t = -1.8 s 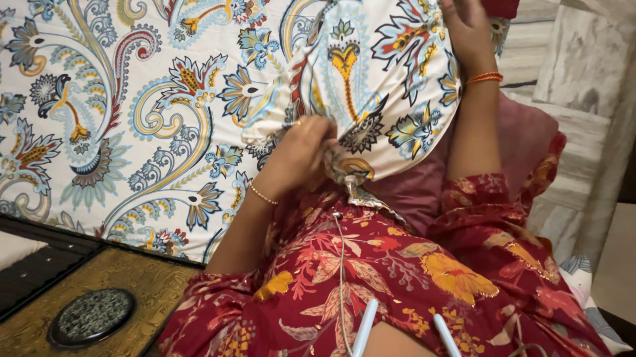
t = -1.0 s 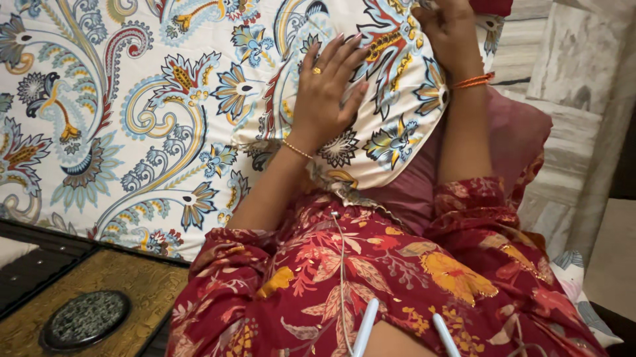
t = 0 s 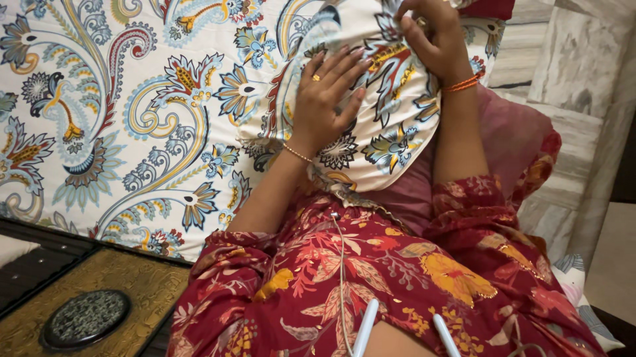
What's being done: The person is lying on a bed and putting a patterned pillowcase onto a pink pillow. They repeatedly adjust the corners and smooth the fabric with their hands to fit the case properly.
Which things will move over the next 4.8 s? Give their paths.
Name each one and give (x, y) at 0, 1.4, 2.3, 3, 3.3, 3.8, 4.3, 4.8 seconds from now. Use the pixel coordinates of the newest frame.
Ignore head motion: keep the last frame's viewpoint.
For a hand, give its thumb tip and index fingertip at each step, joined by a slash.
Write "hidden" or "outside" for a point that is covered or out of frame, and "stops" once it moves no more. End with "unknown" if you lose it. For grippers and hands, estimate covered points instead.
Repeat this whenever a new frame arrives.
left hand: (361, 90)/(368, 62) (366, 94)/(373, 76) (356, 96)/(367, 71) unknown
right hand: (405, 25)/(405, 21) (387, 60)/(393, 60) (416, 11)/(415, 14) (407, 39)/(408, 29) (410, 37)/(414, 34) (377, 72)/(386, 63) (367, 84)/(371, 70) (361, 104)/(365, 94)

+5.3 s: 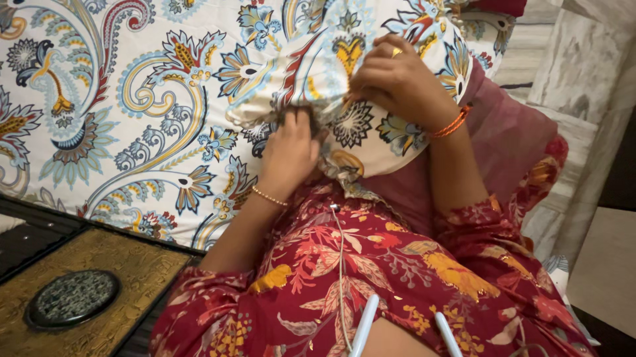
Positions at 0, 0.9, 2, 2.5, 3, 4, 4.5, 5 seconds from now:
white paisley patterned pillowcase: (358, 74) (365, 50) (357, 51) (355, 53) (355, 51) (363, 51) (351, 22) (353, 26)
pink pillow: (462, 149) (457, 146) (449, 144) (448, 145) (449, 144) (453, 145) (423, 120) (427, 119)
left hand: (319, 136)/(303, 120) (337, 85)/(323, 65) (313, 105)/(309, 103) (320, 120)/(319, 117) (315, 99)/(312, 98) (312, 66)/(311, 100) (264, 2)/(273, 25) (302, 74)/(284, 75)
right hand: (353, 101)/(357, 90) (376, 59)/(376, 55) (348, 68)/(346, 60) (353, 81)/(353, 75) (360, 89)/(358, 84) (356, 89)/(355, 78) (350, 117)/(337, 86) (353, 87)/(347, 85)

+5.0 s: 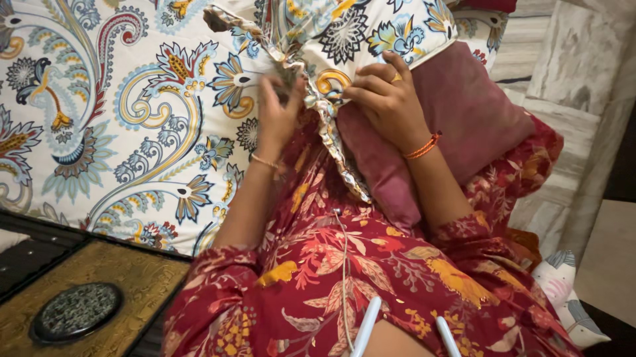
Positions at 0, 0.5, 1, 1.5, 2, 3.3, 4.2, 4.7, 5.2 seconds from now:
white paisley patterned pillowcase: (353, 35) (355, 45) (351, 36) (344, 13) (339, 18) (352, 31) (351, 32) (348, 41) (353, 42)
pink pillow: (427, 124) (434, 131) (428, 127) (370, 117) (332, 124) (359, 133) (346, 138) (342, 142) (347, 142)
left hand: (303, 83)/(285, 84) (357, 140)/(334, 143) (347, 122)/(336, 139) (278, 76)/(272, 100) (252, 80)/(244, 103) (281, 87)/(283, 70) (407, 107)/(405, 73) (403, 109)/(395, 87) (408, 111)/(403, 88)
right hand: (354, 95)/(347, 92) (381, 126)/(370, 125) (383, 93)/(379, 81) (430, 50)/(426, 38) (386, 59)/(388, 49) (438, 67)/(445, 58) (410, 77)/(418, 55) (422, 97)/(422, 88) (420, 101)/(431, 80)

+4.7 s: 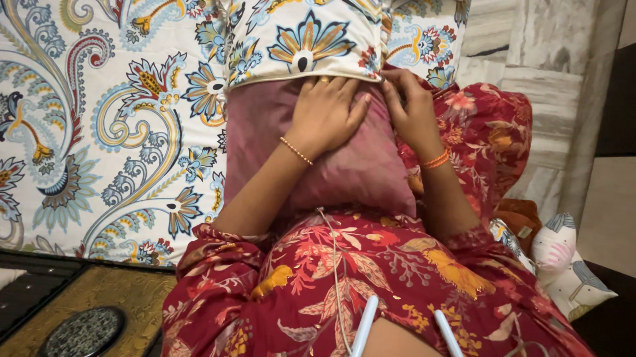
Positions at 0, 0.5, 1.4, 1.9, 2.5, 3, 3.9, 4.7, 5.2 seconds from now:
left hand: (368, 100)/(358, 78) (374, 101)/(367, 78) (367, 102)/(364, 97) (370, 94)/(366, 68) (374, 102)/(372, 82) (338, 131)/(336, 116) (270, 88)/(267, 81) (320, 99)/(316, 86) (254, 95)/(255, 79)
right hand: (386, 85)/(386, 75) (384, 90)/(391, 67) (373, 100)/(369, 95) (332, 89)/(326, 74) (343, 96)/(336, 88) (331, 104)/(321, 92) (337, 99)/(332, 94) (323, 89)/(310, 71) (308, 114)/(299, 109)

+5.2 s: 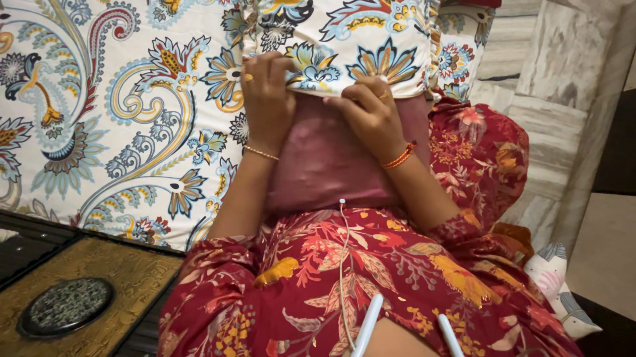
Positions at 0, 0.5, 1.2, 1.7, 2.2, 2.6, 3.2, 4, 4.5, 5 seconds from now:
white paisley patterned pillowcase: (344, 42) (343, 41) (343, 40) (343, 43) (341, 40) (345, 42) (347, 42) (397, 78) (396, 93) (390, 88)
pink pillow: (343, 144) (344, 144) (346, 148) (347, 153) (349, 154) (352, 156) (356, 151) (475, 177) (483, 183) (503, 139)
left hand: (285, 84)/(289, 68) (260, 100)/(255, 79) (276, 113)/(284, 100) (274, 120)/(280, 90) (335, 109)/(336, 95) (326, 117)/(324, 112) (304, 86)/(269, 59) (389, 181)/(400, 149) (330, 150)/(319, 159) (323, 91)/(310, 114)
right hand: (338, 109)/(331, 103) (311, 136)/(298, 110) (315, 107)/(312, 95) (342, 108)/(344, 100) (359, 105)/(361, 98) (387, 71)/(389, 65) (422, 40)/(426, 29) (485, 4)/outside (464, 17)/(466, 18) outside

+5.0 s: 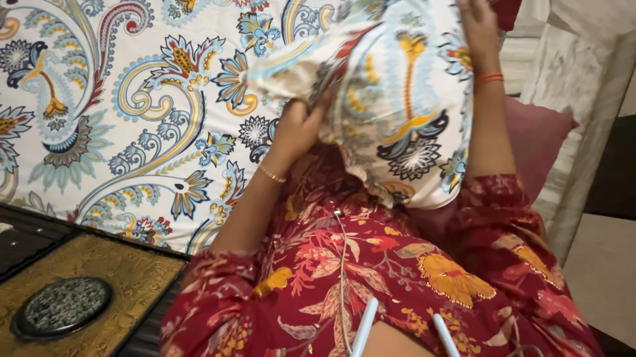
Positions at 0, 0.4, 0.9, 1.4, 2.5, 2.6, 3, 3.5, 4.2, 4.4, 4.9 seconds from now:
white paisley patterned pillowcase: (393, 99) (384, 105) (394, 102) (390, 95) (381, 91) (381, 92) (383, 93) (384, 95) (378, 95) (379, 93) (383, 95)
left hand: (326, 100)/(313, 122) (312, 110)/(295, 123) (327, 154)/(306, 158) (298, 126)/(292, 134) (259, 93)/(253, 92) (259, 93)/(254, 84) (285, 123)/(276, 110) (305, 147)/(307, 128) (337, 162)/(332, 161) (347, 127)/(331, 109) (345, 148)/(355, 131)
right hand: outside (432, 33)/(434, 22) (350, 117)/(351, 100) (368, 124)/(373, 117) (335, 130)/(331, 116) (335, 131)/(328, 120) (338, 140)/(337, 136) (341, 132)/(342, 124) (367, 91)/(365, 86) (370, 94)/(366, 89) (384, 79)/(367, 76)

